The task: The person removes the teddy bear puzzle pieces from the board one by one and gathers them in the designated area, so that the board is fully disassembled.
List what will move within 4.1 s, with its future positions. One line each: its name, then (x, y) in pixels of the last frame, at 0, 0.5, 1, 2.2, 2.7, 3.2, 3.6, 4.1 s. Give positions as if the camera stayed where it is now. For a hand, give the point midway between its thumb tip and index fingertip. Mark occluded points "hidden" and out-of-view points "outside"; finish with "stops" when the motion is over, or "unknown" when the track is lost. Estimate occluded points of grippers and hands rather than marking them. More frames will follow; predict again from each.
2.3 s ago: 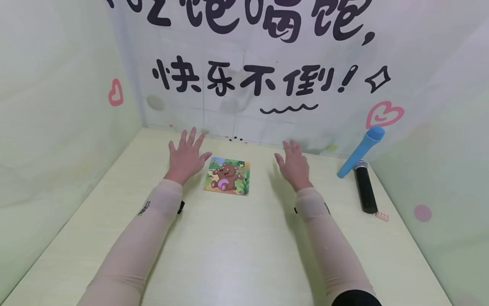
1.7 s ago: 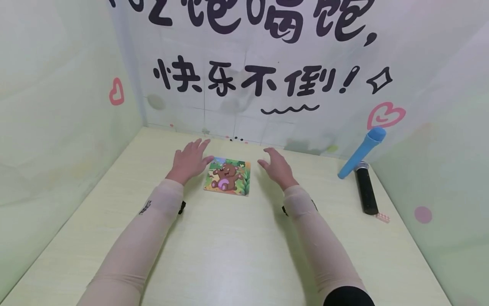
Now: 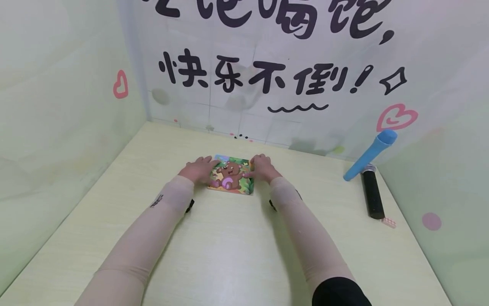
green and yellow corner puzzle piece: (245, 166) (245, 166) (245, 166) (246, 164) (250, 163) (274, 165) (294, 168) (309, 173)
right hand: (248, 170) (248, 170) (249, 169) (249, 161) (254, 161) (280, 163) (300, 166) (315, 170)

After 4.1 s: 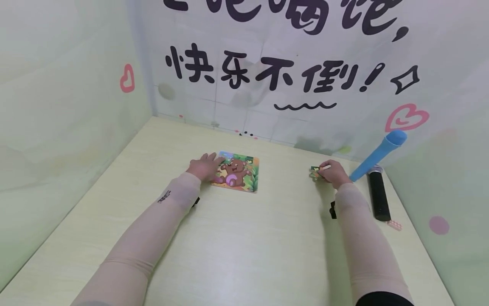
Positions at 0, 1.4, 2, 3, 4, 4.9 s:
green and yellow corner puzzle piece: (315, 173) (326, 176) (325, 177) hidden (326, 178) (326, 178)
right hand: (321, 170) (334, 175) (331, 176) (309, 157) (258, 156) (248, 158)

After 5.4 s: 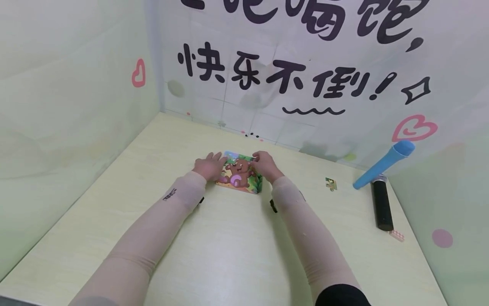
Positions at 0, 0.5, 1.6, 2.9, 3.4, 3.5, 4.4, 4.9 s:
brown and green edge puzzle piece: (242, 162) (242, 162) (243, 161) (261, 161) (276, 164) (279, 165) (306, 173) (311, 174)
right hand: (251, 159) (248, 160) (249, 159) (268, 160) (284, 162) (287, 163) (313, 170) (317, 173)

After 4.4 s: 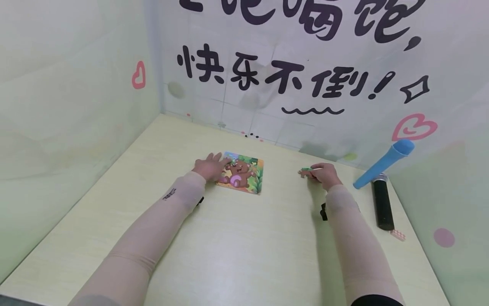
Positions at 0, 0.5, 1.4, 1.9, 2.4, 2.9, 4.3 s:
right hand: (312, 170) (317, 173) (319, 173) (316, 173) (299, 162) (275, 156) (239, 159)

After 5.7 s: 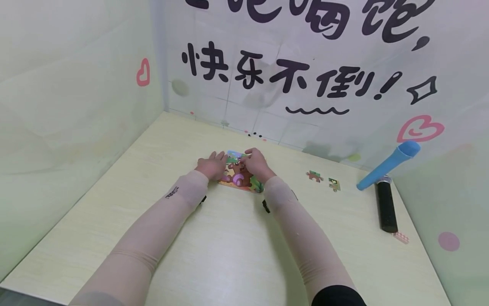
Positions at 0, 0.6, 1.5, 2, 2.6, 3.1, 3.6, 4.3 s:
blue and green corner puzzle piece: (234, 157) (234, 157) (234, 157) (234, 156) (238, 155) (246, 153) (256, 154) (275, 156)
right hand: (244, 156) (246, 157) (239, 155) (239, 155) (245, 153) (252, 152) (262, 152) (280, 154)

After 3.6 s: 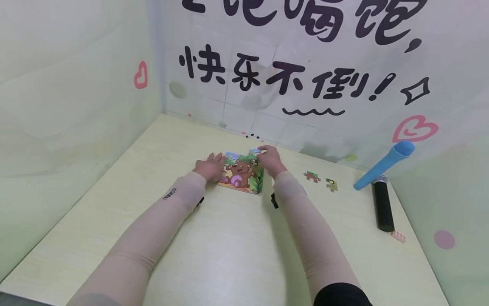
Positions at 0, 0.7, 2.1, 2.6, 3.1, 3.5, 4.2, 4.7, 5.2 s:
blue and green corner puzzle piece: (254, 155) (272, 157) (288, 166) stops
right hand: (259, 153) (277, 155) (293, 164) (294, 165) (292, 167) (291, 167) (286, 160) (269, 167) (260, 175)

